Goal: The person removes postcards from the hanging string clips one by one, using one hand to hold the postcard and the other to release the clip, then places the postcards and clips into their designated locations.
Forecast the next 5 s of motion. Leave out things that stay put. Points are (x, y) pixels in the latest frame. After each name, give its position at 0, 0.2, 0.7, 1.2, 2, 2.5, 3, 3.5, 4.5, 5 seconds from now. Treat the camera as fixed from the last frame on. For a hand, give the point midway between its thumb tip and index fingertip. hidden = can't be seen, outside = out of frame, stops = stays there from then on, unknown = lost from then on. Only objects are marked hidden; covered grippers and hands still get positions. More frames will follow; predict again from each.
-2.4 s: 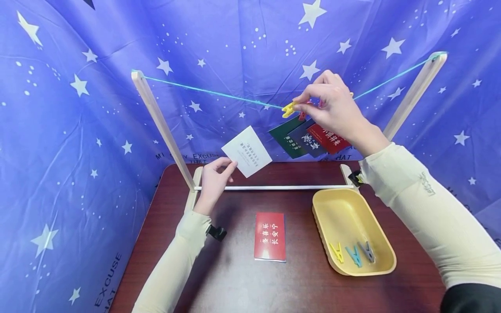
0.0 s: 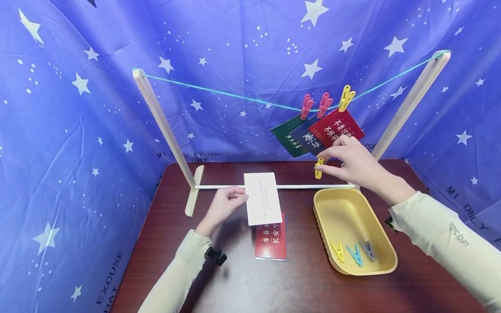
white postcard: (263, 198) (264, 202) (267, 209) (267, 216) (271, 229) (272, 231) stops
yellow clothespin: (319, 168) (320, 172) (322, 182) (324, 193) (330, 217) (330, 224) (330, 228) (331, 231) (331, 235) (332, 236)
left hand: (254, 197) (255, 200) (257, 206) (259, 214) (264, 226) stops
right hand: (325, 166) (325, 170) (325, 179) (326, 190) (333, 211) (333, 218) (334, 222) (333, 226) stops

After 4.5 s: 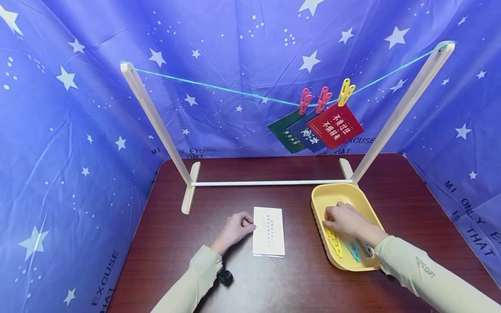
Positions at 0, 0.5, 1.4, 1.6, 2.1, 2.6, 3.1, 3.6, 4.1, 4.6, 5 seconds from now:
left hand: (260, 227) (260, 226) (257, 219) (260, 214) (264, 202) (268, 191) (274, 175) (281, 152) (285, 139) stops
right hand: (332, 224) (333, 223) (334, 212) (333, 207) (328, 187) (320, 171) (322, 135) (321, 101) (315, 92) (312, 96) (314, 98)

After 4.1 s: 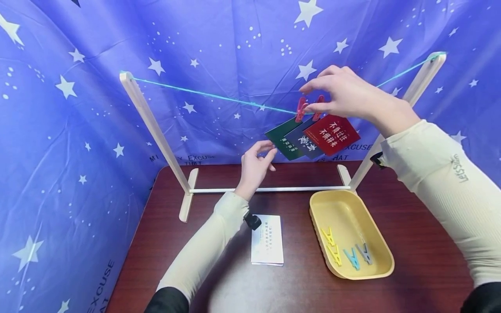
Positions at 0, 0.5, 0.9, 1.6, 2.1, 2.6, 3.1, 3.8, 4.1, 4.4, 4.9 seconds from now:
dark green postcard: (287, 140) (287, 141) (286, 142) (286, 141) (284, 140) (283, 140) (279, 141) (272, 146) (271, 147) stops
red clothespin: (301, 110) (300, 111) (302, 111) (303, 113) (301, 111) (301, 106) (301, 104) (308, 100) (311, 99) (314, 99) (318, 103)
left hand: (282, 146) (283, 146) (283, 148) (282, 148) (281, 148) (278, 150) (271, 151) (264, 154) (263, 156) stops
right hand: (311, 100) (308, 103) (310, 105) (315, 109) (317, 106) (317, 100) (320, 100) (327, 94) (329, 93) (334, 93) (339, 98)

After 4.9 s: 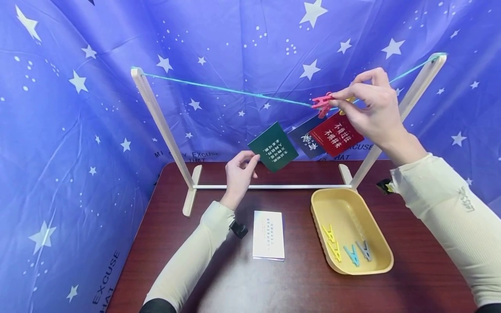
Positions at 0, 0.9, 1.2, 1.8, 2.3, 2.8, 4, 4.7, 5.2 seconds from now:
dark green postcard: (272, 147) (269, 157) (269, 161) (271, 168) (271, 178) (272, 188) (270, 209) (267, 222) (268, 228)
red clothespin: (322, 102) (323, 124) (324, 128) (324, 141) (327, 153) (328, 166) (335, 192) (337, 203) (337, 215)
left hand: (265, 155) (262, 165) (262, 168) (262, 175) (262, 180) (262, 185) (261, 201) (258, 212) (260, 218)
right hand: (342, 97) (341, 119) (339, 125) (337, 139) (339, 151) (339, 164) (343, 190) (343, 201) (342, 213)

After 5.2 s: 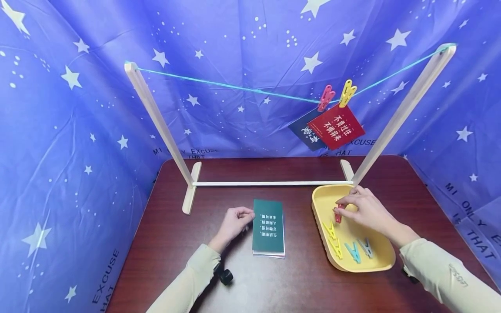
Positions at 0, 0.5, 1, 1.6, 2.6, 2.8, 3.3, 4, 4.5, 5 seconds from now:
red clothespin: (339, 213) (340, 220) (342, 225) (341, 230) stops
left hand: (261, 216) (262, 219) (262, 222) (260, 220) (260, 221) (261, 220) (260, 221) (261, 217) (269, 203) (279, 183)
right hand: (344, 210) (343, 217) (345, 222) (345, 225) (347, 227) (348, 226) (351, 218) (343, 210) (332, 198) (328, 195)

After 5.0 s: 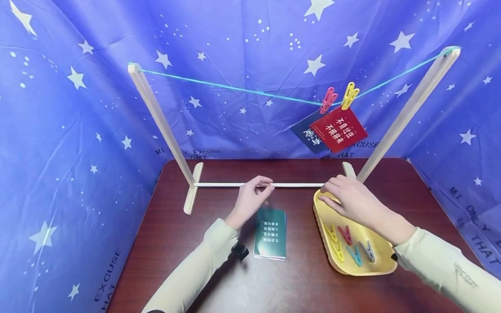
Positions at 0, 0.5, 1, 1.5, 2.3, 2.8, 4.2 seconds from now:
left hand: (281, 185) (290, 164) (298, 147) (304, 137) (305, 136) (305, 138) (298, 140)
right hand: (329, 197) (330, 168) (341, 117) (342, 90) (342, 92) (340, 96) (346, 95)

